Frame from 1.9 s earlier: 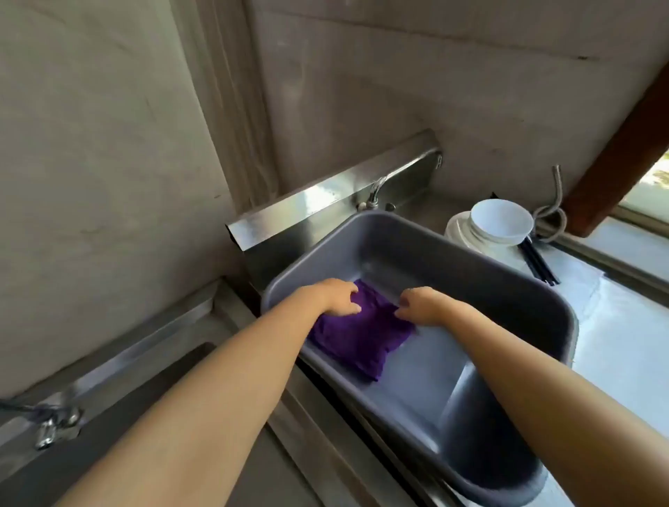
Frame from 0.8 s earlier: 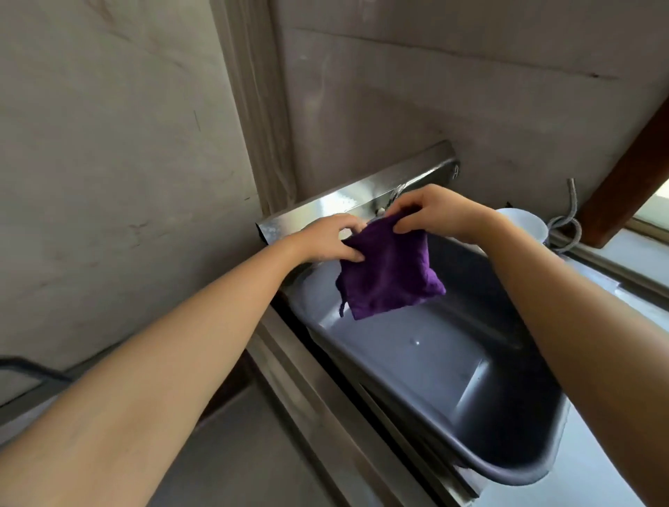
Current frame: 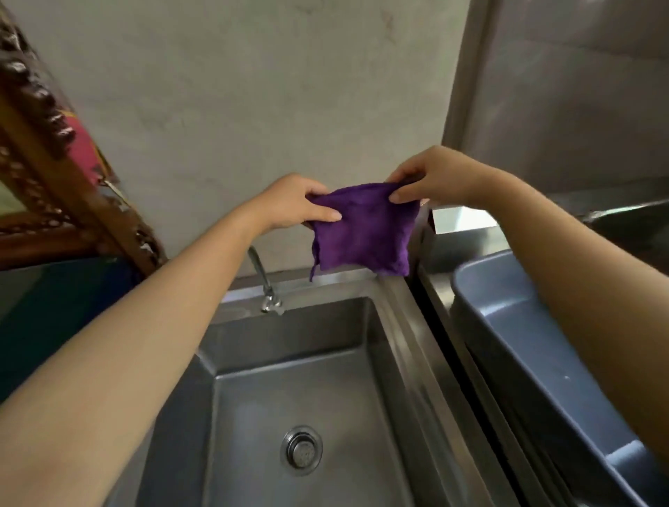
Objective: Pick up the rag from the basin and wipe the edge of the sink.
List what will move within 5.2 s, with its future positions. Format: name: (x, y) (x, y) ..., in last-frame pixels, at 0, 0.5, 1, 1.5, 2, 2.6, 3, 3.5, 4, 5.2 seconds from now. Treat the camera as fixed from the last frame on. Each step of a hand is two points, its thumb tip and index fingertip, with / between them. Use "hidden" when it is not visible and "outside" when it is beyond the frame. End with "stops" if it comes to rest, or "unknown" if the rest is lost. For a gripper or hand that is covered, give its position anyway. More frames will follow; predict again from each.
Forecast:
purple rag: (364, 230) (202, 321) (150, 391) (184, 332) (187, 315) (243, 306) (195, 314) (176, 327) (150, 388) outside
left hand: (338, 218)/(338, 212) (168, 317)/(175, 307) (125, 386)/(128, 376) (138, 338)/(135, 323) (154, 340)/(145, 325) (155, 342)/(142, 325) (156, 341)/(143, 325) (135, 370)/(133, 350) (95, 458)/(104, 422) outside
right hand: (393, 199)/(383, 193) (214, 296)/(220, 301) (160, 360)/(156, 367) (189, 314)/(188, 316) (169, 330)/(170, 316) (227, 313)/(237, 302) (178, 323)/(180, 308) (160, 339)/(158, 327) (139, 412)/(138, 397) outside

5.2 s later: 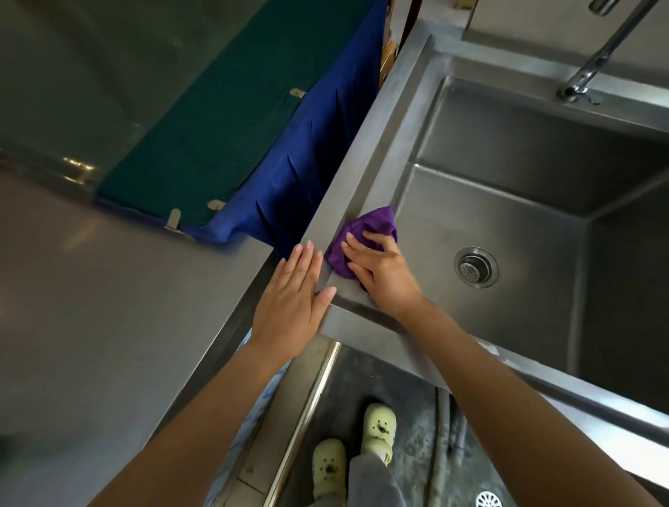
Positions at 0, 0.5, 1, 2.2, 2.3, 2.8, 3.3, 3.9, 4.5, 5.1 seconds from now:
purple rag: (362, 236) (365, 278) (408, 305) (532, 369) (514, 365) (600, 422) (593, 417) outside outside outside
left hand: (332, 289)/(318, 247) (328, 313)/(307, 271) (320, 318)/(299, 277) (432, 328)/(412, 299) (435, 329)/(413, 299) (438, 333)/(417, 294) (522, 383)/(489, 329) (643, 429)/(616, 373) outside/(658, 384) outside/(647, 385)
right hand: (349, 262)/(344, 248) (349, 296)/(335, 288) (382, 287)/(376, 295) (479, 360)/(466, 334) (455, 349)/(448, 331) (534, 379)/(534, 383) (533, 384)/(516, 363) outside outside outside

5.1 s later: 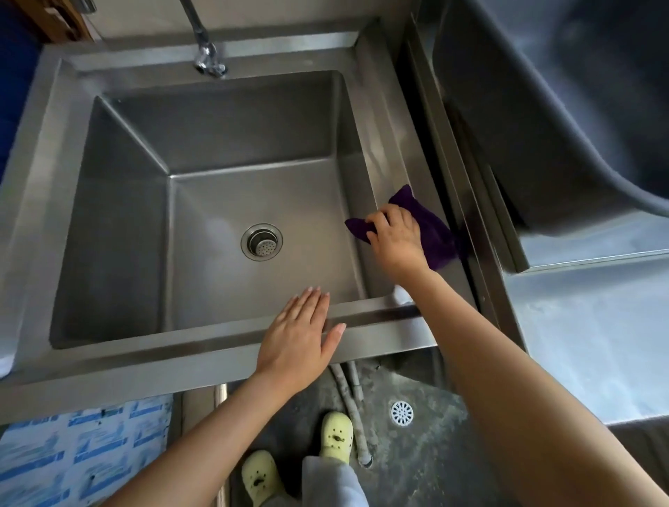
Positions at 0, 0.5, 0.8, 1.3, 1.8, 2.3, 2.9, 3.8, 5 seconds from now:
purple rag: (413, 230) (401, 216) (388, 205) (389, 177) (377, 126) (373, 100) (365, 81) (362, 72) (281, 44)
left hand: (343, 322)/(326, 288) (352, 302)/(331, 262) (404, 231)/(401, 193) (396, 190)/(392, 164) (378, 131)/(374, 109) (370, 105)/(367, 86) (365, 86)/(361, 68) (363, 76)/(360, 60) (258, 99)/(236, 60)
right hand: (373, 230)/(373, 218) (375, 203)/(371, 189) (414, 219)/(415, 189) (408, 204)/(423, 171) (388, 159)/(409, 127) (382, 129)/(404, 99) (376, 103)/(392, 76) (368, 99)/(389, 69) (265, 62)/(264, 39)

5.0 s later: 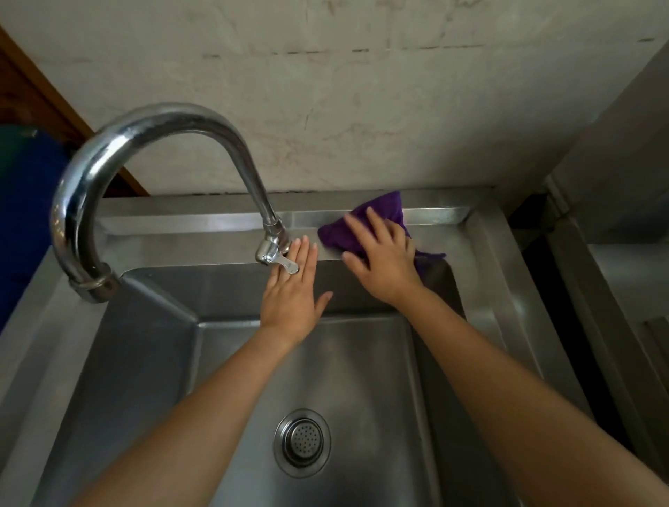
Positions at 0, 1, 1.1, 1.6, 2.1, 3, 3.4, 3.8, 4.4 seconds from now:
purple rag: (373, 228) (490, 280) (495, 240) (469, 226) (513, 302) outside outside outside outside
left hand: (331, 288)/(310, 240) (385, 251)/(374, 214) (387, 254)/(377, 217) (387, 260)/(377, 221) (420, 281)/(410, 243) outside/(528, 437) outside outside outside
right hand: (349, 250)/(350, 218) (472, 280)/(476, 263) (490, 242)/(495, 225) (451, 242)/(451, 220) (488, 324)/(489, 294) outside/(568, 496) outside outside outside

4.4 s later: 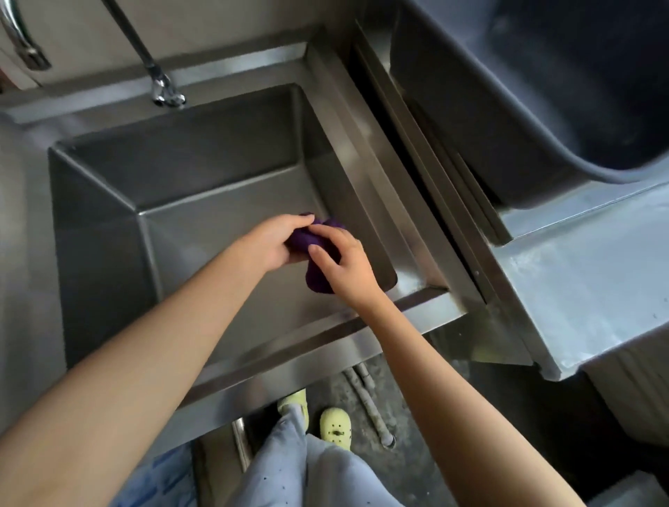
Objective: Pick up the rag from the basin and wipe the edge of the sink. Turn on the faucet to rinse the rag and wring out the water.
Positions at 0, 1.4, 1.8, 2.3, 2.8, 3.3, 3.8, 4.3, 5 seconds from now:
purple rag: (319, 249) (138, 168) (142, 166) (130, 160) (121, 155) (126, 157) (137, 159) (131, 164) (143, 166)
left hand: (315, 220)/(318, 223) (103, 150)/(127, 156) (104, 145)/(131, 149) (87, 140)/(118, 142) (82, 136)/(110, 134) (90, 137)/(114, 137) (91, 132)/(125, 136) (99, 128)/(123, 137) (114, 128)/(128, 136)
right hand: (311, 246)/(307, 229) (172, 94)/(196, 113) (146, 83)/(166, 110) (147, 85)/(161, 101) (152, 89)/(160, 100) (156, 92)/(161, 99) (158, 71)/(184, 108) (100, 126)/(118, 146) (109, 106)/(127, 132)

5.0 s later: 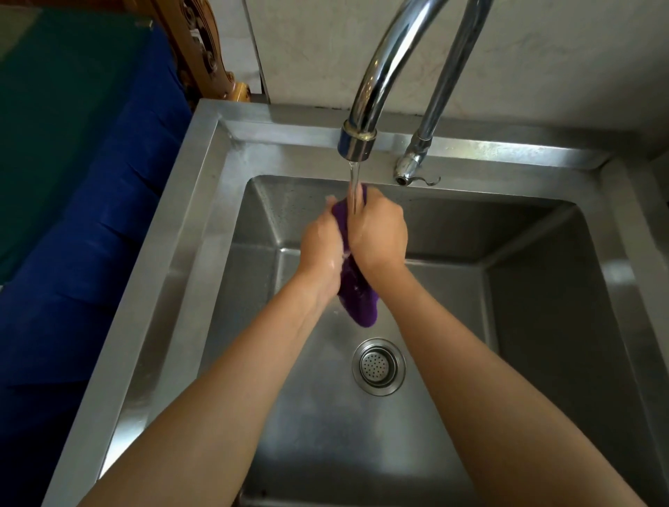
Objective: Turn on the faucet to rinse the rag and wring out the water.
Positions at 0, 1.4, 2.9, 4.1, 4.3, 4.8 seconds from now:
purple rag: (353, 261) (331, 253) (349, 249) (355, 251) (356, 254) (359, 240)
left hand: (341, 198)/(360, 224) (321, 219)/(320, 225) (328, 198)/(335, 233) (318, 181)/(349, 228) (330, 181)/(351, 212) (345, 167)/(346, 204)
right hand: (356, 176)/(352, 208) (339, 231)/(338, 221) (362, 198)/(348, 227) (357, 191)/(349, 229) (361, 186)/(360, 234) (367, 192)/(360, 225)

